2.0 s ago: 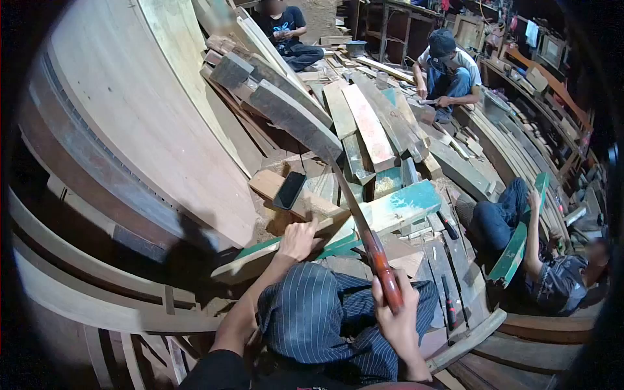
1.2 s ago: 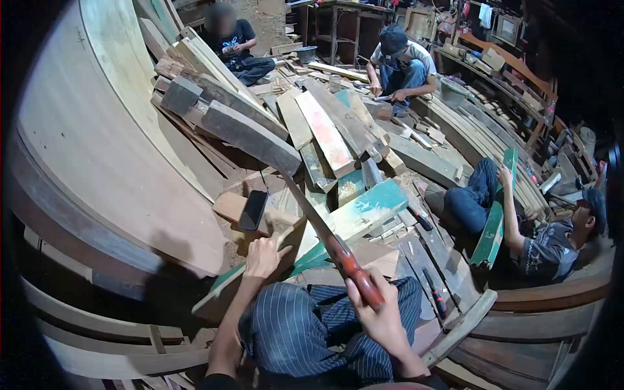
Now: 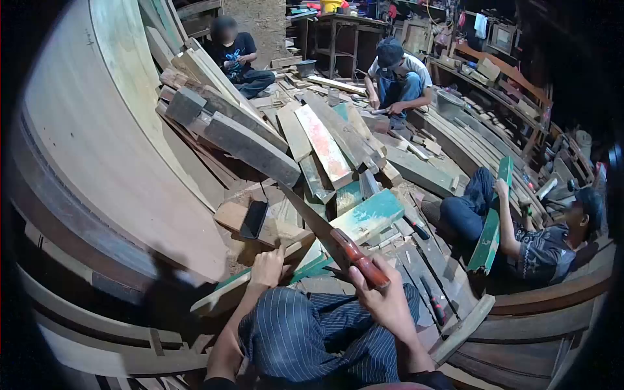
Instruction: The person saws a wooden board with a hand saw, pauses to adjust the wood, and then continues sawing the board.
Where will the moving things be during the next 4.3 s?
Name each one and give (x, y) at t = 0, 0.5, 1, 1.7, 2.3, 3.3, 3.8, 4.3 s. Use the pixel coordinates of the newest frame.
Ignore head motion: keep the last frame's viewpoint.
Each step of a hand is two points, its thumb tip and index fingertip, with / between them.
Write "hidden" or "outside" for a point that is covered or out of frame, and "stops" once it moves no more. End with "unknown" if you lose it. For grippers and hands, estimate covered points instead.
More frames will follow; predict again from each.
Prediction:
hand saw with red-brown wooden handle: (330, 236) (329, 258) (318, 224) (335, 252) (342, 258) (349, 260) (327, 242) (321, 240)
right hand: (350, 272)/(360, 274) (347, 312)/(359, 299) (330, 264)/(339, 267) (362, 299)/(373, 297) (375, 309)/(384, 304) (382, 300)/(388, 299) (351, 277)/(358, 280) (340, 280)/(349, 281)

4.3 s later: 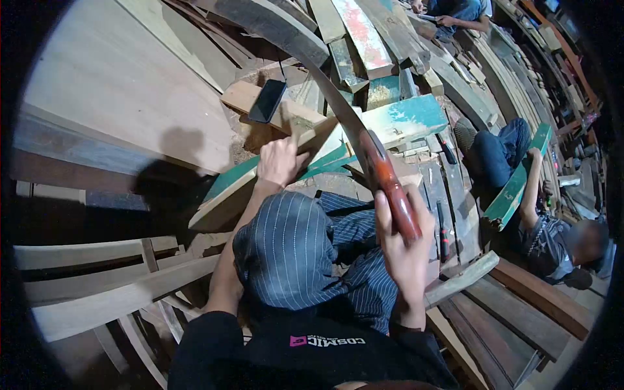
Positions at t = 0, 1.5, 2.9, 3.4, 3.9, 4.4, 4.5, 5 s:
hand saw with red-brown wooden handle: (360, 136) (346, 123) (350, 129) (393, 186) (409, 186) (407, 189) (407, 190) (402, 193)
pale wooden board with green edge: (250, 175) (252, 176) (248, 180) (245, 167) (279, 152) stops
left hand: (306, 154)/(296, 137) (300, 166)/(299, 146) (302, 147)/(289, 134) (300, 147)/(288, 134) (297, 144)/(284, 132) (295, 145)/(283, 125) stops
right hand: (376, 198)/(387, 202) (358, 177)/(369, 175) (368, 181)/(373, 185) (424, 263)/(441, 256) (424, 265)/(437, 255) (423, 266)/(434, 257) (424, 265)/(435, 257) (415, 274)/(428, 264)

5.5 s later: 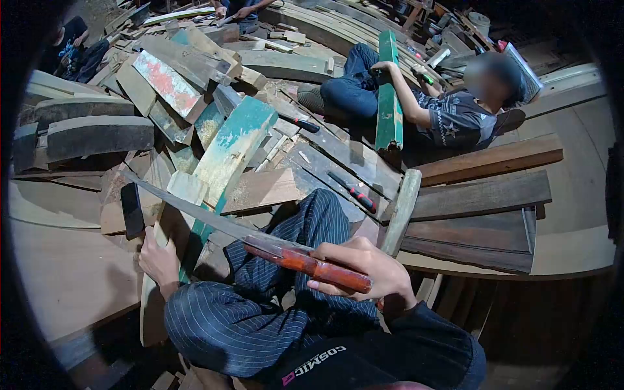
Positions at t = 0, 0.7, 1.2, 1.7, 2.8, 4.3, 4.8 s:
hand saw with red-brown wooden handle: (242, 234) (240, 235) (239, 235) (246, 242) (233, 239) (209, 239) (202, 234)
pale wooden board with green edge: (164, 253) (164, 254) (150, 269) (152, 281) (153, 293) stops
left hand: (167, 239)/(149, 229) (165, 240)/(149, 232) (154, 225)/(153, 235) (156, 230)/(157, 240) (159, 230)/(158, 239) stops
right hand: (312, 289)/(312, 269) (311, 291)/(312, 270) (308, 278)/(314, 263) (318, 290)/(323, 273) (310, 278)/(322, 276) (275, 288)/(287, 275) (267, 282)/(281, 271)

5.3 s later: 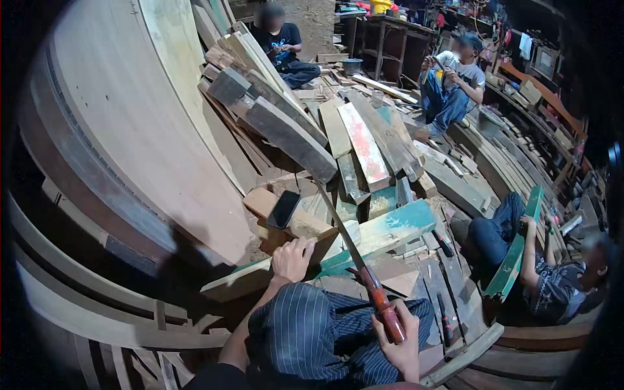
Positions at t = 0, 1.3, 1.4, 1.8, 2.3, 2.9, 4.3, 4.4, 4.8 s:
hand saw with red-brown wooden handle: (360, 263) (369, 259) (370, 258) (379, 265) (375, 266) (376, 249) stops
pale wooden board with green edge: (263, 270) (275, 267) stops
left hand: (312, 243)/(303, 247) (322, 247)/(315, 246) (323, 244)/(315, 245) (327, 245)/(318, 246) (329, 249)/(319, 249) (332, 255)/(327, 244) (332, 256)/(320, 250) stops
right hand: (371, 319)/(384, 315) (374, 318)/(387, 313) (374, 318)/(388, 313) (380, 323)/(393, 318) (375, 328)/(390, 323) (379, 303)/(392, 300) (385, 296)/(395, 296) stops

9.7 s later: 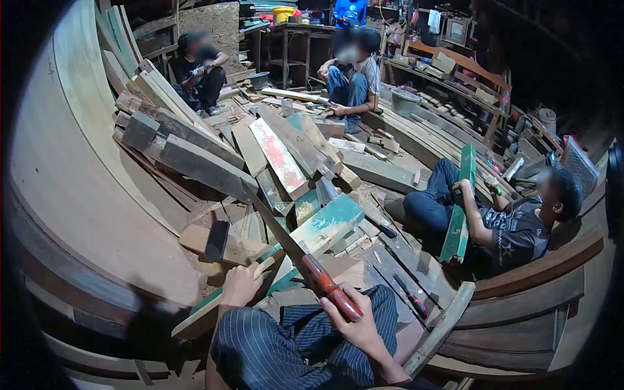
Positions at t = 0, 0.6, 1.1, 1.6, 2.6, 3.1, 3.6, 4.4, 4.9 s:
hand saw with red-brown wooden handle: (298, 257) (299, 265) (300, 270) (283, 249) (280, 252) (290, 263) (314, 288) (302, 258) (305, 259)
right hand: (322, 301)/(330, 296) (328, 315)/(336, 301) (328, 323)/(337, 308) (306, 298)/(312, 284) (311, 292)/(317, 284) (317, 326)/(324, 305) (337, 346)/(348, 331) (329, 306)/(335, 296) (332, 306)/(336, 297)

